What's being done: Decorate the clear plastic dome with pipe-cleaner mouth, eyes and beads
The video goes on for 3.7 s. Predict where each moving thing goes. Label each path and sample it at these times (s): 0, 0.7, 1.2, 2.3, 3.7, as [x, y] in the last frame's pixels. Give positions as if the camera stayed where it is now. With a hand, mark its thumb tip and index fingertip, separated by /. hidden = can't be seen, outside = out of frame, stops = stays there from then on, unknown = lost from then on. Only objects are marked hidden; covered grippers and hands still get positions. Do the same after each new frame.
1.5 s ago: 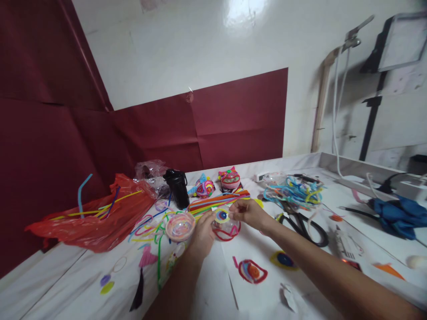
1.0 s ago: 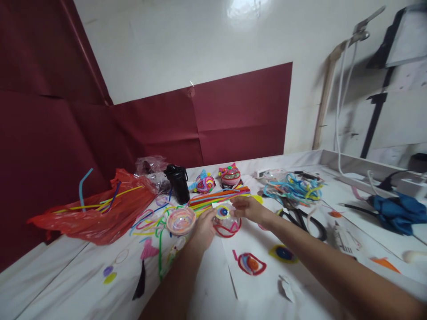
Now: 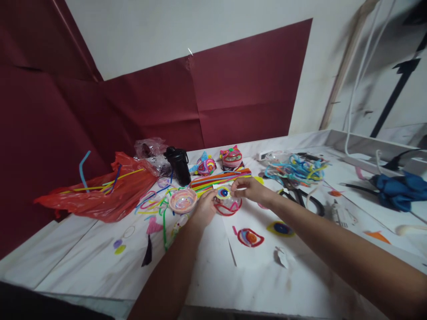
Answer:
yellow and blue craft eye: [223, 193] [222, 193] [223, 193] [223, 192] [212, 192]
right hand: [230, 196]/[234, 192] [231, 198]/[234, 197] [230, 198]/[233, 194] [231, 193]/[234, 190] [290, 197]/[295, 197]

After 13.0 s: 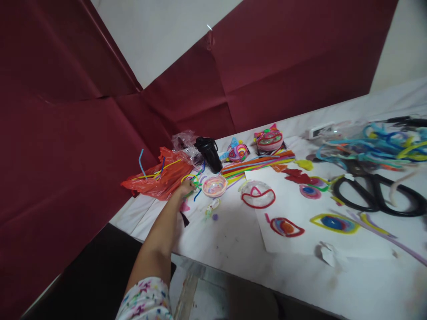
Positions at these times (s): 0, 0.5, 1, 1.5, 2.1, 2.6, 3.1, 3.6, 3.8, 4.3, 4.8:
green pipe cleaner: [196, 181] [188, 170] [188, 168] [205, 174] [257, 175] [279, 187] [305, 193] [315, 188] [315, 186] [302, 182] [297, 184]
left hand: [197, 181]/[195, 180] [188, 176]/[185, 174] [184, 164]/[179, 167] [206, 171]/[200, 172] [272, 181]/[266, 177] [292, 192]/[286, 186] [306, 201]/[298, 202] [304, 201]/[312, 192] [315, 204]/[309, 193] [314, 200]/[301, 192] [310, 197]/[295, 195]

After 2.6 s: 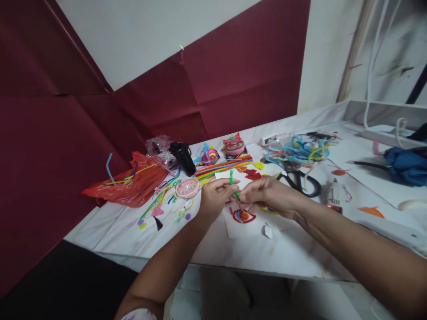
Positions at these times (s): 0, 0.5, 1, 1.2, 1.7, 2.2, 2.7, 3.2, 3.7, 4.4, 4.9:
green pipe cleaner: [233, 183] [250, 186] [256, 182] [255, 180] [247, 178] [245, 180] [251, 179] [259, 182] [258, 192] [256, 193] [253, 192]
left hand: [241, 186]/[238, 183] [250, 191]/[246, 193] [250, 192]/[255, 185] [255, 194]/[253, 186] [253, 190]/[249, 186] [253, 189]/[245, 189] [257, 190]/[249, 189] [259, 193]/[254, 196] [263, 199]/[257, 198] [263, 198]/[260, 199] [263, 194]/[254, 197]
right hand: [237, 200]/[241, 200] [242, 204]/[247, 200] [247, 197]/[252, 194] [249, 200]/[254, 194] [249, 196]/[254, 191] [248, 195]/[254, 193] [254, 201]/[257, 197] [269, 182]/[259, 175] [266, 189]/[262, 192] [262, 190]/[259, 193] [260, 191]/[257, 192]

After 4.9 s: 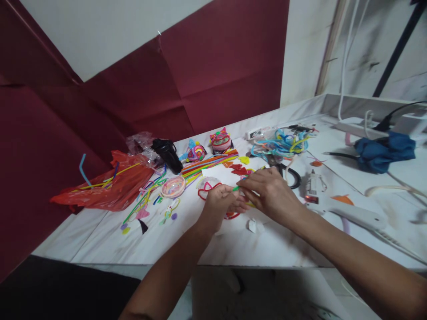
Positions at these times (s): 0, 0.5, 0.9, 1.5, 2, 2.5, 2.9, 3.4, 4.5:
green pipe cleaner: [236, 189] [237, 189] [240, 194] [240, 191] [240, 186] [241, 191] [242, 193] [249, 191] [257, 189]
left hand: [245, 191]/[237, 194] [242, 192]/[241, 196] [244, 198]/[243, 205] [243, 191]/[241, 202] [245, 187]/[238, 196] [243, 185]/[239, 197] [247, 190]/[242, 197] [243, 190]/[242, 197] [250, 197]/[250, 198]
right hand: [243, 188]/[240, 189] [244, 187]/[245, 193] [244, 192]/[243, 196] [243, 192]/[244, 198] [245, 188]/[243, 193] [245, 193]/[244, 193] [244, 194]/[245, 198] [244, 193]/[242, 192] [250, 201]/[256, 186]

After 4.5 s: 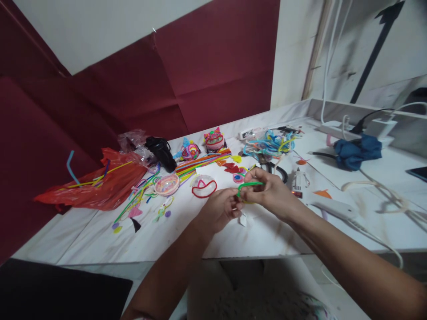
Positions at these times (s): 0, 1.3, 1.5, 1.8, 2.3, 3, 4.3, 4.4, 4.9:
green pipe cleaner: [248, 185] [251, 183] [251, 183] [254, 180] [261, 175] [257, 183] [259, 192] [258, 197] [256, 199]
left hand: [241, 192]/[241, 193] [252, 192]/[246, 197] [253, 190]/[245, 196] [257, 190]/[251, 196] [258, 187]/[252, 191] [254, 192]/[253, 194] [258, 204]/[257, 208] [258, 205]/[256, 209] [255, 201]/[254, 206]
right hand: [241, 196]/[247, 182] [252, 199]/[249, 198] [254, 199]/[252, 199] [255, 197]/[257, 200] [258, 190]/[255, 188] [259, 194]/[257, 197] [265, 204]/[262, 204] [266, 201]/[260, 196] [263, 201]/[256, 201]

